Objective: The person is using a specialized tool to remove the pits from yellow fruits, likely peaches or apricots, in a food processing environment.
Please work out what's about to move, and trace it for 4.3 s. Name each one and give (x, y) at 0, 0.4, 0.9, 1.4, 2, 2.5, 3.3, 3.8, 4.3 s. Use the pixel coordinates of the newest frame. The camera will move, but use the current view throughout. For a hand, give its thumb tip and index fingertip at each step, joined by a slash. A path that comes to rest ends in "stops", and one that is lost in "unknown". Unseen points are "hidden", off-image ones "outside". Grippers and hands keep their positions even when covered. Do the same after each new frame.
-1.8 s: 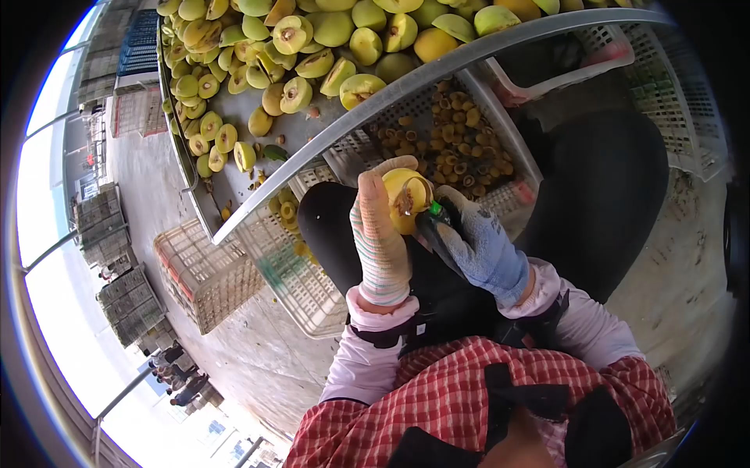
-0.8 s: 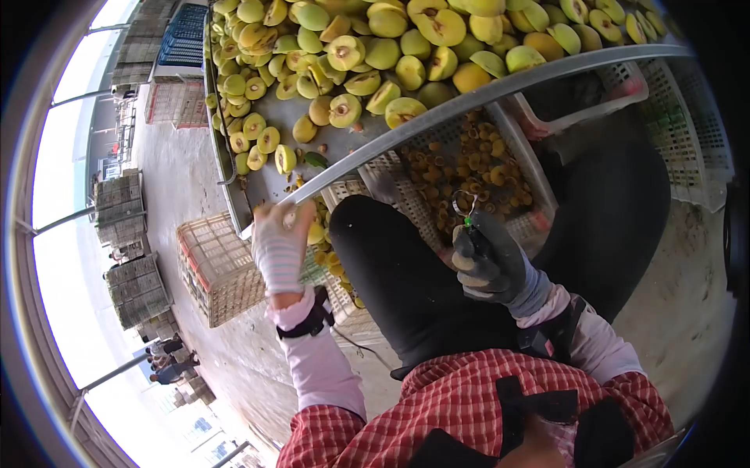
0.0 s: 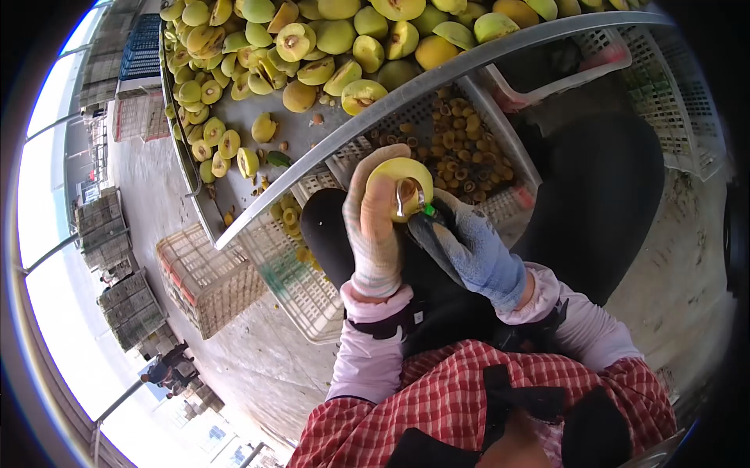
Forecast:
pitting tool with metal loop and green collar: (428, 211) (448, 223) (456, 245) (428, 253) (408, 206) (440, 179) (434, 218) (446, 235) (446, 221)
yellow-green peach half: (402, 188) (429, 201) (452, 216) (415, 229) hidden hidden hidden hidden hidden
yellow peach half: (264, 128) (264, 128) (264, 128) (264, 128) (264, 128) (264, 128) (409, 200) (442, 210) (253, 238)
left hand: (378, 178)/(391, 148) (400, 188)/(414, 169) (428, 190)/(455, 187) (377, 207)/(421, 204) (281, 117)/(250, 126) (294, 97)/(268, 107) (368, 189)/(405, 158) (412, 193)/(434, 174) (258, 223)/(250, 219)
right hand: (430, 226)/(422, 195) (448, 242)/(443, 211) (462, 229)/(456, 278) (435, 232)/(430, 280) (416, 205)/(403, 223) (444, 182)/(427, 200) (438, 236)/(430, 202) (447, 256)/(431, 239) (456, 210)/(443, 248)

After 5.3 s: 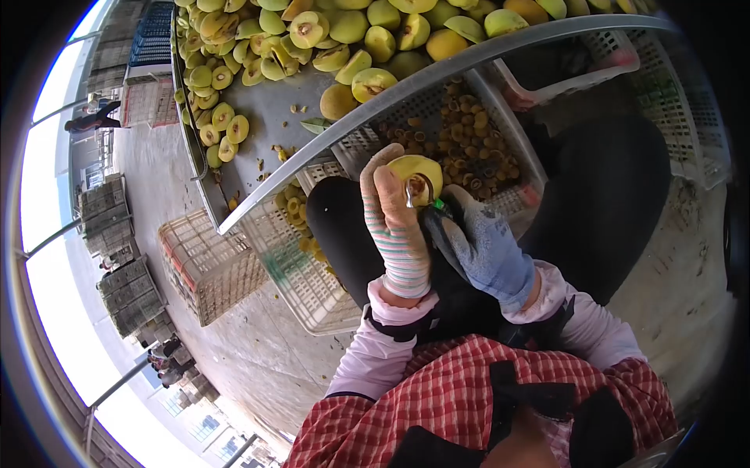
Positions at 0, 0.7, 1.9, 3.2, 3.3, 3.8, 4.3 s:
pitting tool with metal loop and green collar: (437, 205) (457, 222) (444, 200) (451, 220) (447, 237) (432, 192) (461, 157)
yellow-green peach half: (415, 180) (457, 206) hidden hidden hidden hidden hidden
orange-yellow peach half: (339, 102) (339, 102) (414, 188) (436, 195) (435, 201) hidden hidden
large yellow-green peach half: (374, 85) (374, 85) (374, 85) (374, 85) (374, 85) (374, 85) (372, 126)
left hand: (373, 171)/(395, 150) (425, 176)/(449, 172) (396, 171)/(401, 146) (421, 186)/(434, 168) (415, 189)/(432, 175) (320, 133)/(300, 135) (365, 118)/(359, 119)
right hand: (440, 219)/(443, 196) (466, 223)/(459, 266) (447, 218)/(441, 188) (452, 222)/(430, 246) (457, 221)/(442, 261) (447, 188)/(430, 221) (457, 170)/(447, 150)

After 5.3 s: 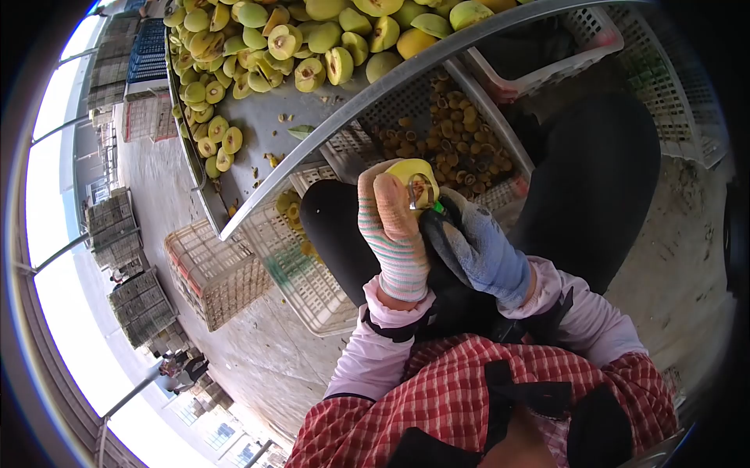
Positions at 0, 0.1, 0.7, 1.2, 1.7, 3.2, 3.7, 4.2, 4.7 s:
pitting tool with metal loop and green collar: (437, 207) (440, 206) (438, 208) (438, 212) (424, 219) (420, 169) (424, 222) (429, 207) (436, 219)
yellow-green peach half: (339, 66) (339, 66) (339, 66) (339, 66) (339, 66) (382, 182) (417, 186) (404, 187) (416, 198)
left hand: (378, 179)/(401, 167) (381, 177)/(402, 167) (389, 181)/(402, 166) (394, 180)/(404, 165) (409, 169)/(428, 165) (368, 154)/(383, 147) (409, 171)/(418, 170) (365, 179)/(390, 163) (384, 183)/(404, 173)
right hand: (439, 229)/(433, 198) (439, 228)/(433, 196) (437, 231)/(430, 200) (437, 233)/(425, 200) (442, 214)/(426, 259) (411, 197)/(417, 170) (415, 230)/(422, 204) (428, 225)/(431, 204) (438, 239)/(430, 211)

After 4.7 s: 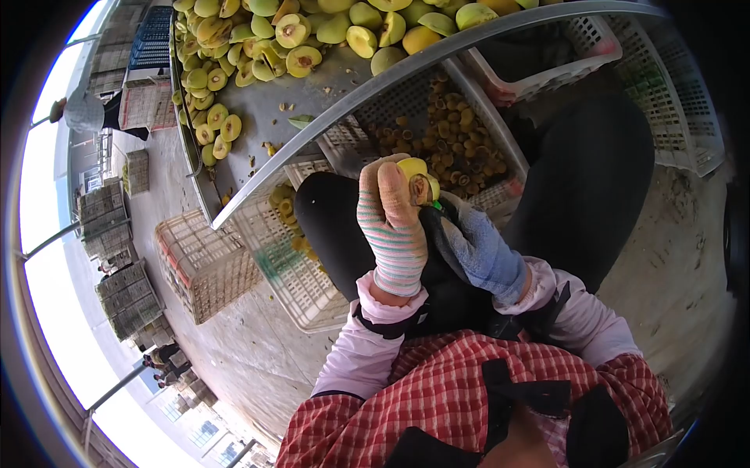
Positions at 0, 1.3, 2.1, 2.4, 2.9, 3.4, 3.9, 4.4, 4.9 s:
pitting tool with metal loop and green collar: (436, 205) (411, 223) (395, 212) (431, 167) (431, 155) (425, 157) (407, 163) (416, 167) (397, 176)
yellow-green peach half: (417, 183) (404, 196) hidden hidden hidden hidden hidden hidden hidden
yellow peach half: hidden hidden hidden hidden hidden hidden (369, 198) (388, 198) (364, 206)
left hand: (387, 164)/(406, 159) (395, 171)/(408, 172) (267, 189)/(245, 180) outside outside (286, 25)/(276, 10) (394, 232)/(346, 143) (277, 352)/(269, 344) (328, 208)/(360, 181)
right hand: (437, 224)/(430, 198) (426, 210)/(427, 256) (413, 202)/(401, 242) (440, 165)/(421, 192) (432, 152)/(424, 179) (423, 158)/(419, 188) (391, 188)/(391, 185) (402, 190)/(405, 193) (385, 202)/(391, 192)

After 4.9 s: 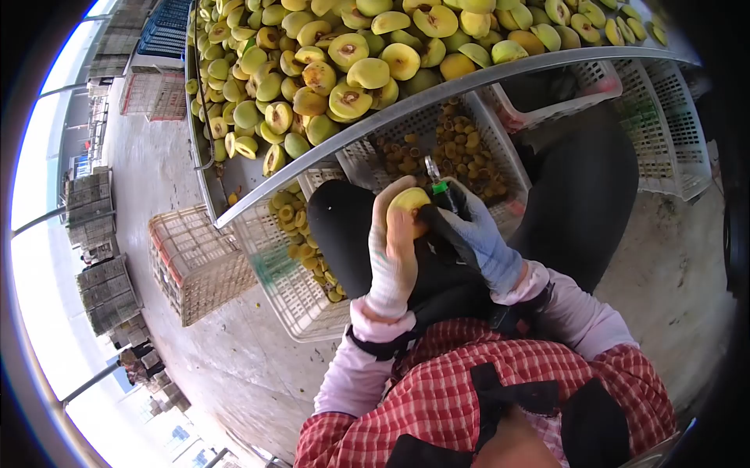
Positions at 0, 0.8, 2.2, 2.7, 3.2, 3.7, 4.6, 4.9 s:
pitting tool with metal loop and green collar: (439, 187) (443, 214) (445, 184) (464, 196) (467, 210) (464, 216) (447, 217) (468, 174)
yellow peach half: (409, 212) (439, 197) hidden hidden hidden hidden hidden hidden
yellow-green peach half: (349, 101) (349, 101) (424, 163) (447, 171) (463, 187) (454, 184) hidden hidden
left hand: (382, 210)/(405, 188) (413, 175)/(439, 182) (399, 153)/(403, 139) (426, 167)/(420, 145) (447, 171)/(449, 160) (460, 171)/(462, 164) (351, 121)/(318, 104) (392, 81)/(372, 70)
right hand: (428, 210)/(431, 202) (454, 213)/(437, 251) (445, 203)/(445, 174) (464, 221)/(465, 189) (474, 228)/(455, 215) (476, 209)/(466, 246) (455, 205)/(447, 238) (475, 171)/(462, 201)

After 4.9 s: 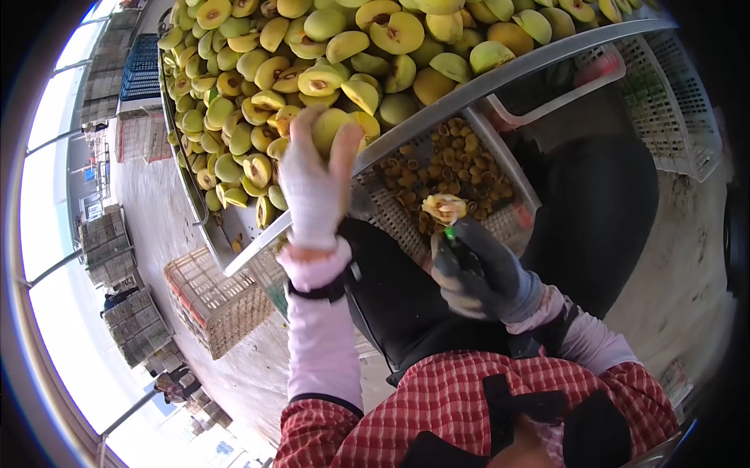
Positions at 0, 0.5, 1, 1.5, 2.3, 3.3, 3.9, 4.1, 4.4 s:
pitting tool with metal loop and green collar: (450, 233) (423, 251) (444, 261) (450, 268) (440, 290) (421, 254) (431, 241) (431, 253) (443, 234)
yellow peach half: (335, 132) (398, 231) (424, 244) (434, 251) (432, 260) hidden hidden hidden hidden
yellow-green peach half: hidden hidden hidden hidden hidden (370, 215) (397, 239) (404, 244) (416, 241)
left hand: (353, 131)/(331, 116) (344, 220)/(394, 200) (397, 242)/(418, 227) (417, 247)/(429, 233) (395, 243)/(429, 235) (373, 218)/(355, 198) (365, 232)/(390, 215) (370, 239)/(396, 224) (393, 240)/(404, 231)
right hand: (459, 225)/(444, 268) (424, 267)/(424, 241) (447, 278)/(441, 250) (453, 289)/(444, 265) (454, 268)/(446, 312) (439, 228)/(414, 269) (423, 256)/(431, 236) (430, 268)/(435, 251) (435, 252)/(450, 235)

